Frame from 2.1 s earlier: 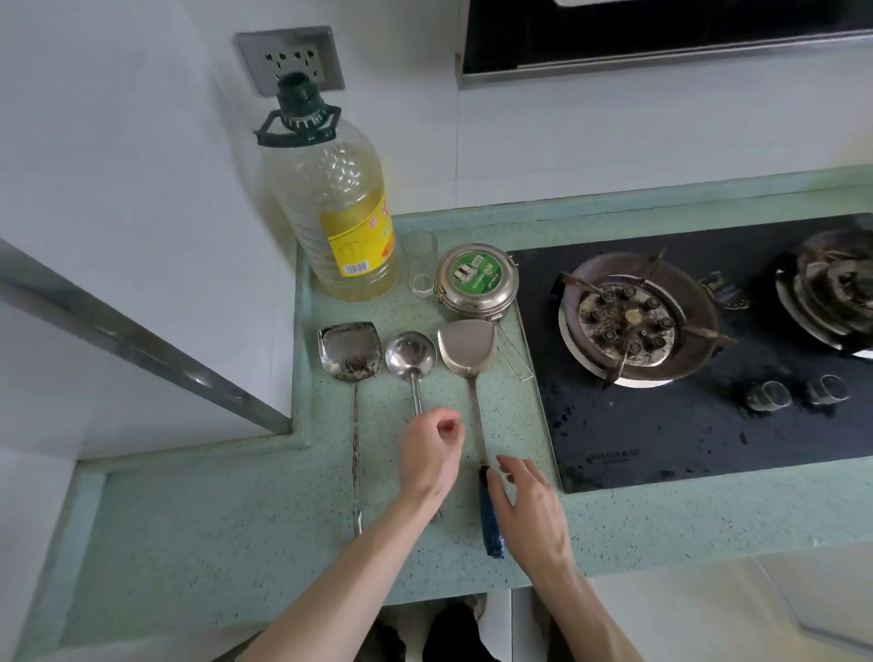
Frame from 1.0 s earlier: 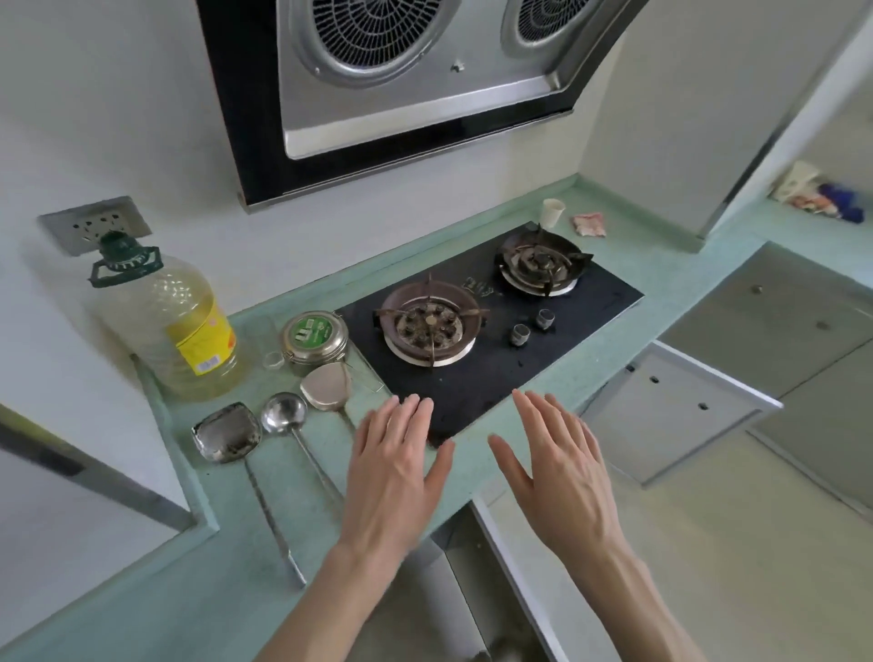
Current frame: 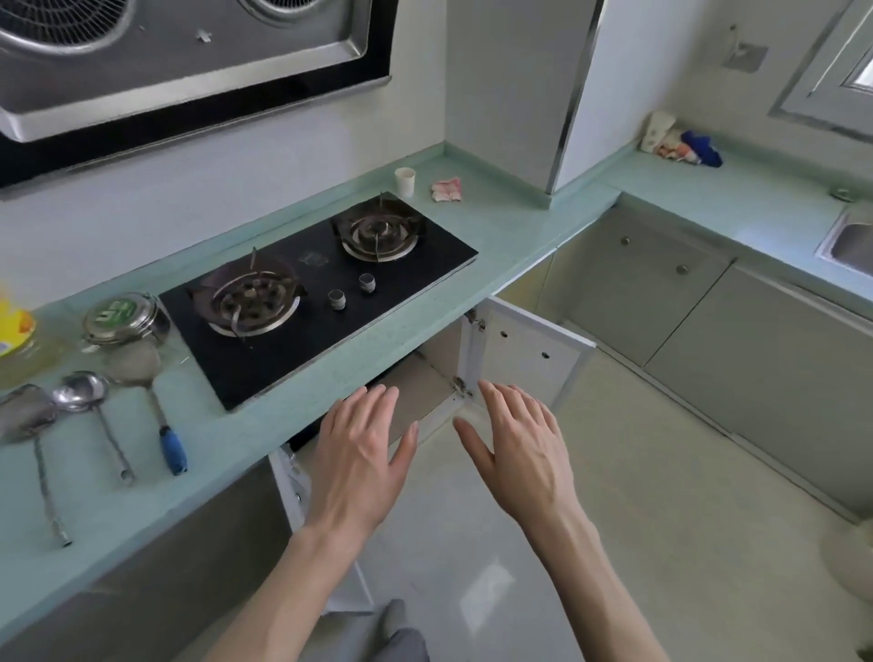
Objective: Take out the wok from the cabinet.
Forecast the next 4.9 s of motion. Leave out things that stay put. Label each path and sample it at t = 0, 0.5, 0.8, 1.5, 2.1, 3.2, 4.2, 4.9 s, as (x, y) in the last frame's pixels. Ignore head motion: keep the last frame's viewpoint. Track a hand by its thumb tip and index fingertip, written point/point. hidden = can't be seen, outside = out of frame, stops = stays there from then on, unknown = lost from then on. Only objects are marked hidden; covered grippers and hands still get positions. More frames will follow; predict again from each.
black wok with long handle: hidden hidden hidden (347, 409) (347, 409) (338, 423) (339, 431) (351, 443)
left hand: (412, 424)/(391, 393) (378, 375)/(356, 363) (370, 376)/(345, 367) (371, 433)/(354, 436) (369, 452)/(356, 454) (349, 429)/(355, 430) (352, 438)/(362, 444) (390, 464)/(399, 473)
right hand: (464, 417)/(487, 387) (417, 362)/(431, 341) (410, 361)/(419, 346) (398, 404)/(397, 392) (386, 434)/(385, 425) (333, 431)/(339, 435) (336, 440)/(345, 440) (366, 467)/(382, 466)

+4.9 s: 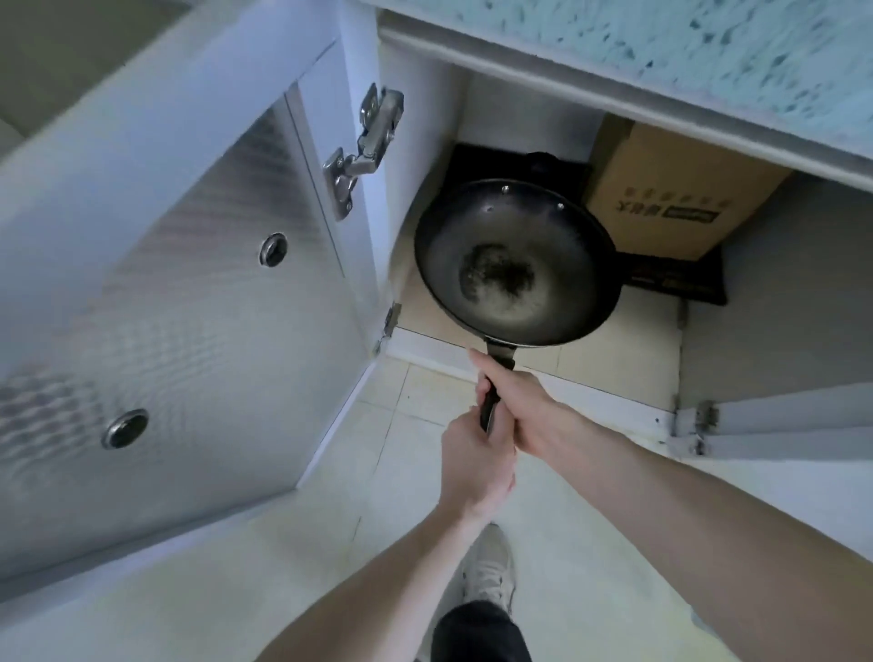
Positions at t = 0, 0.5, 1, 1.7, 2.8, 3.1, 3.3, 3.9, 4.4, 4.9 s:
black wok with long handle: (516, 266) (540, 586) hidden hidden hidden hidden hidden hidden hidden hidden
left hand: (504, 408)/(499, 445) (481, 572)/(468, 629) outside unknown
right hand: (465, 358)/(487, 391) (450, 500)/(468, 527) outside unknown

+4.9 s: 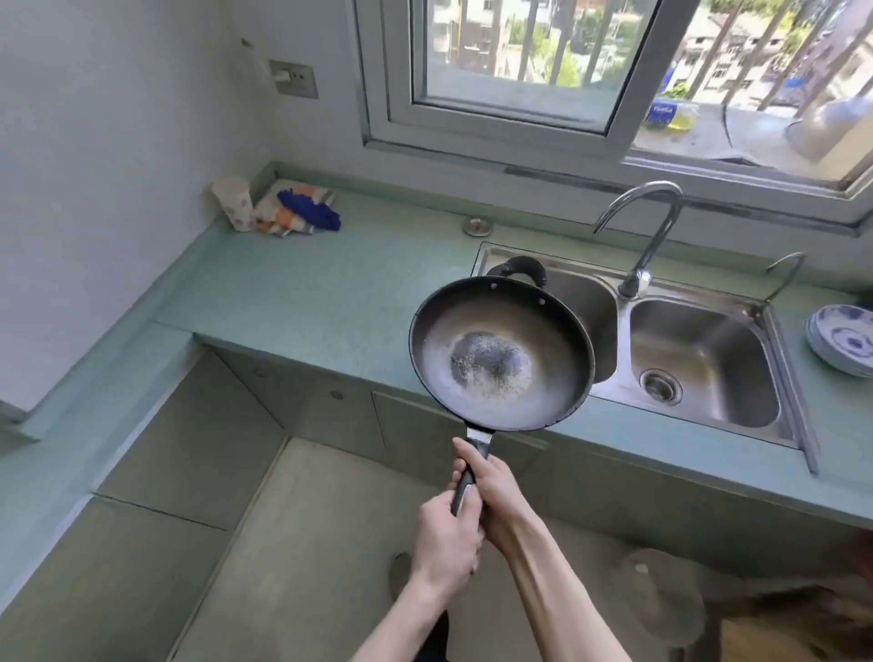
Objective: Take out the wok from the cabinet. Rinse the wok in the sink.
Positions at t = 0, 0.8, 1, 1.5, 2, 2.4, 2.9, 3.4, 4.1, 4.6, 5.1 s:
black wok with long handle: (501, 355) (543, 278) (550, 266) (554, 261) (569, 251) (564, 258) (565, 260) (557, 270) (565, 268) (571, 267) (574, 266)
chrome faucet lever: (641, 284) (641, 284) (641, 284) (641, 284) (641, 284) (641, 284) (643, 280) (645, 273) (650, 267) stops
left hand: (472, 487)/(473, 523) (520, 371)/(520, 390) (537, 358)/(539, 374) (560, 345)/(559, 359) (559, 323)/(570, 338) (566, 328)/(574, 347) (566, 339)/(574, 359) (559, 350)/(566, 369) (563, 347)/(570, 367) (570, 346)/(579, 364) (573, 349)/(582, 363)
right hand: (451, 444)/(462, 460) (502, 341)/(504, 355) (520, 318)/(516, 344) (526, 323)/(536, 342) (536, 311)/(546, 329) (582, 318)/(575, 336) (647, 281)/(637, 299) (640, 276)/(634, 285) (643, 275)/(629, 287) (572, 329)/(568, 356) (542, 328)/(563, 338)

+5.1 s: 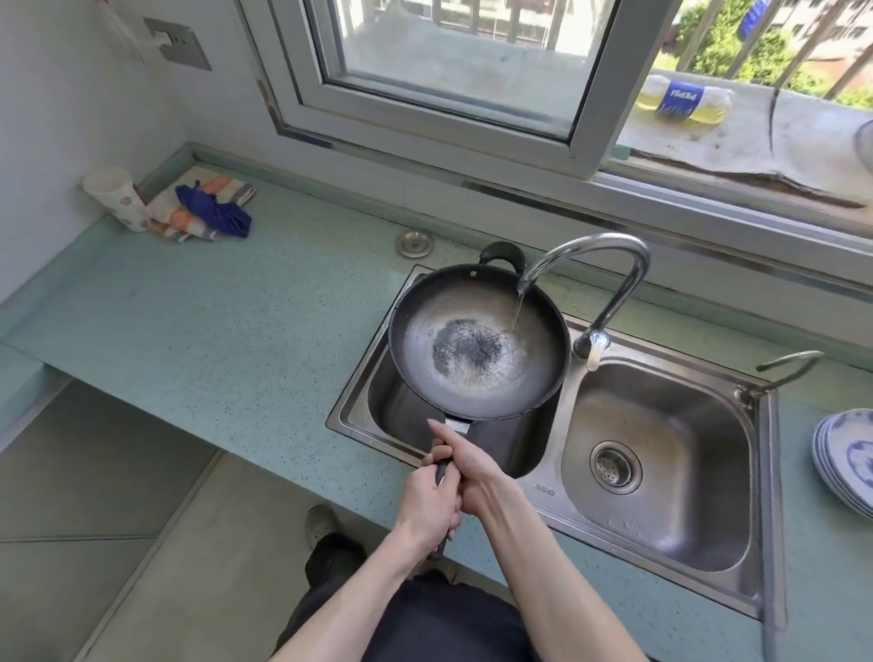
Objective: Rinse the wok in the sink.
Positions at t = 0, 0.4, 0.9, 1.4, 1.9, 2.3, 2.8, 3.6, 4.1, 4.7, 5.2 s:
black wok with long handle: (479, 343) (480, 344) (482, 345) (483, 339) (496, 329) (486, 344) (474, 333) (472, 339) (486, 339) (475, 345) (486, 337)
left hand: (454, 464)/(456, 491) (458, 464)/(459, 494) (452, 469)/(454, 501) (459, 479)/(447, 502) (464, 477)/(455, 500) (465, 483)/(456, 506) (450, 479)/(441, 502) (450, 480)/(442, 500) (450, 483)/(441, 506) (445, 486)/(437, 509) (450, 479)/(440, 501)
right hand: (426, 422)/(444, 445) (433, 426)/(443, 450) (423, 430)/(442, 450) (431, 429)/(446, 437) (441, 429)/(456, 432) (435, 433)/(454, 438) (420, 429)/(439, 436) stops

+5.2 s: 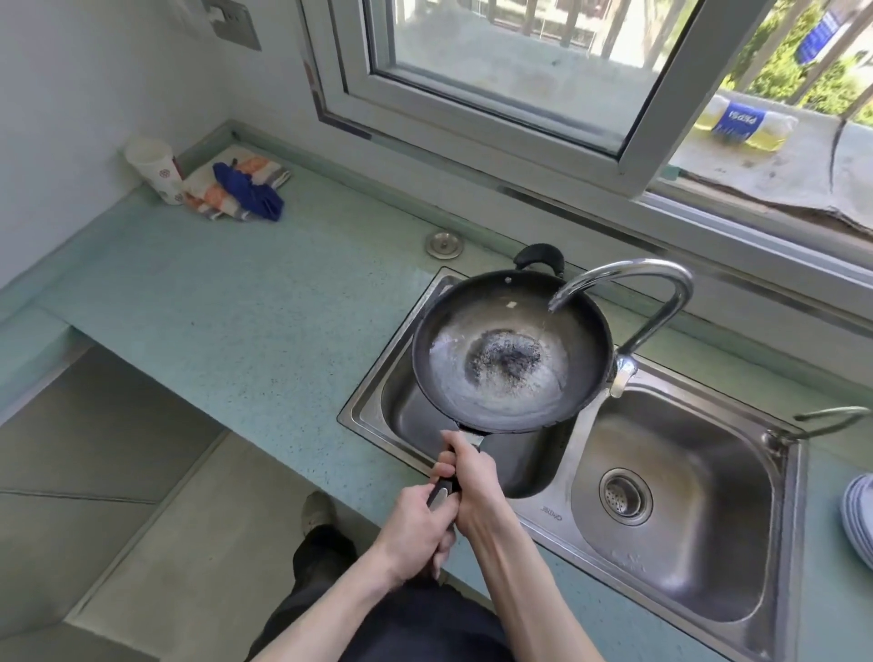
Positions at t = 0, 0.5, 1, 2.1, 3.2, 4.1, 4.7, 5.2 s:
black wok with long handle: (511, 352) (486, 364) (514, 356) (526, 369) (503, 363) (500, 357) (471, 355) (508, 347)
left hand: (460, 495)/(447, 516) (448, 503)/(438, 526) (456, 498)/(444, 518) (459, 508)/(443, 526) (450, 503)/(436, 527) (446, 495)/(433, 519) (431, 492)/(416, 515) (442, 485)/(425, 507)
right hand: (440, 437)/(457, 449) (426, 436)/(440, 453) (440, 439)/(457, 451) (446, 447)/(459, 459) (436, 451)/(447, 459) (431, 446)/(443, 453) (411, 436)/(424, 450) (431, 432)/(448, 443)

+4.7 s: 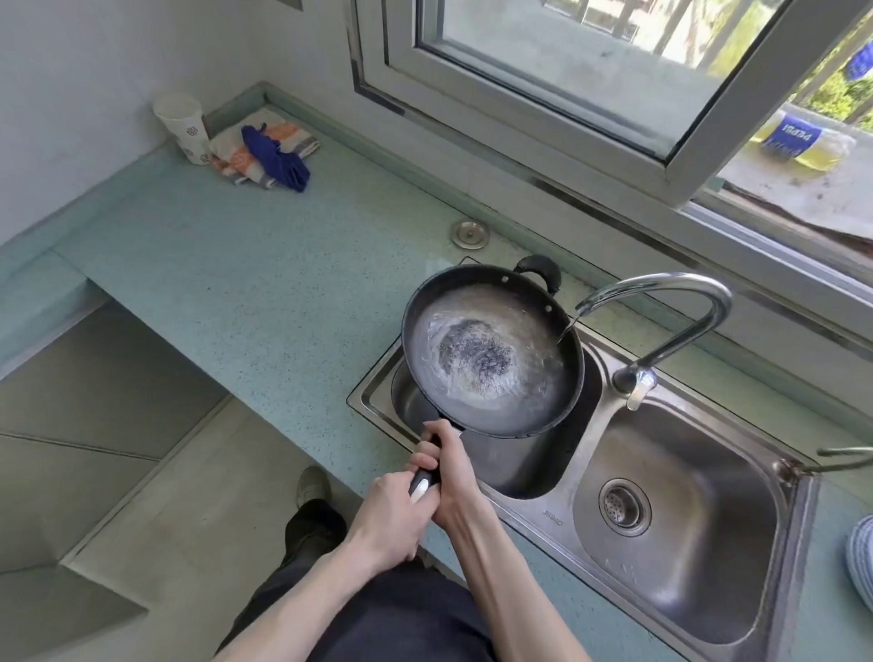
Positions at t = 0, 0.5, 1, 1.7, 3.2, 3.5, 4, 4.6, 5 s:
black wok with long handle: (492, 352) (531, 349) (510, 364) (531, 341) (514, 396) (510, 395) (508, 393) (500, 396) (488, 396)
left hand: (439, 487)/(423, 508) (451, 481)/(433, 502) (447, 490)/(433, 507) (451, 489)/(432, 509) (412, 521)/(395, 529) (414, 509)/(390, 518) (420, 501)/(394, 509) (416, 511)/(388, 513) (408, 516)/(382, 522)
right hand: (423, 427)/(434, 443) (443, 425)/(459, 438) (436, 435)/(448, 447) (441, 426)/(451, 441) (432, 464)/(430, 476) (431, 460)/(421, 475) (433, 456)/(430, 467) (424, 456)/(421, 473) (417, 458)/(420, 471)

